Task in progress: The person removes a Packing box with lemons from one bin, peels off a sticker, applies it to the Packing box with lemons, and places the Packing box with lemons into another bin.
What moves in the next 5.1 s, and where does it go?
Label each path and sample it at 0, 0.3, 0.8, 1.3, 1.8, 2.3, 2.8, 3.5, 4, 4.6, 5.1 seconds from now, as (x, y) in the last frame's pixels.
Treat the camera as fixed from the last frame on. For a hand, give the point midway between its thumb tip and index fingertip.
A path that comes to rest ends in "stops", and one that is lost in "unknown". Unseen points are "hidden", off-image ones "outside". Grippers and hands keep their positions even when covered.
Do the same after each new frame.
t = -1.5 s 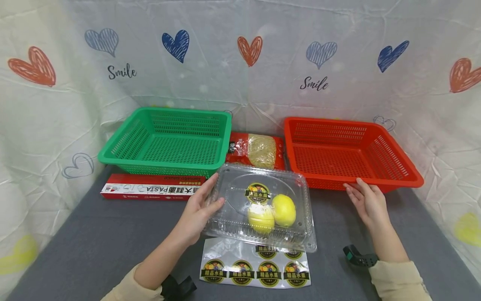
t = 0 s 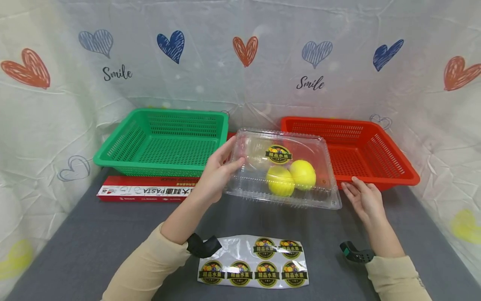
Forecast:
clear plastic box with lemons: (282, 169) (287, 160) (299, 146) (308, 141) (318, 139) (326, 136) (335, 136) (334, 146) (329, 152) stops
left hand: (239, 147) (244, 139) (255, 127) (266, 122) (277, 121) (287, 120) (299, 120) (304, 129) (305, 137) (313, 140) (314, 153)

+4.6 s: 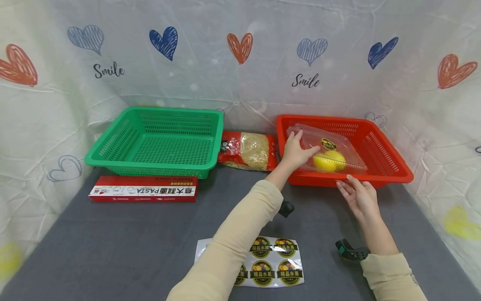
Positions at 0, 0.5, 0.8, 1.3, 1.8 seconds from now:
left hand: (308, 138) (310, 151) (309, 156) (304, 163) (304, 166)

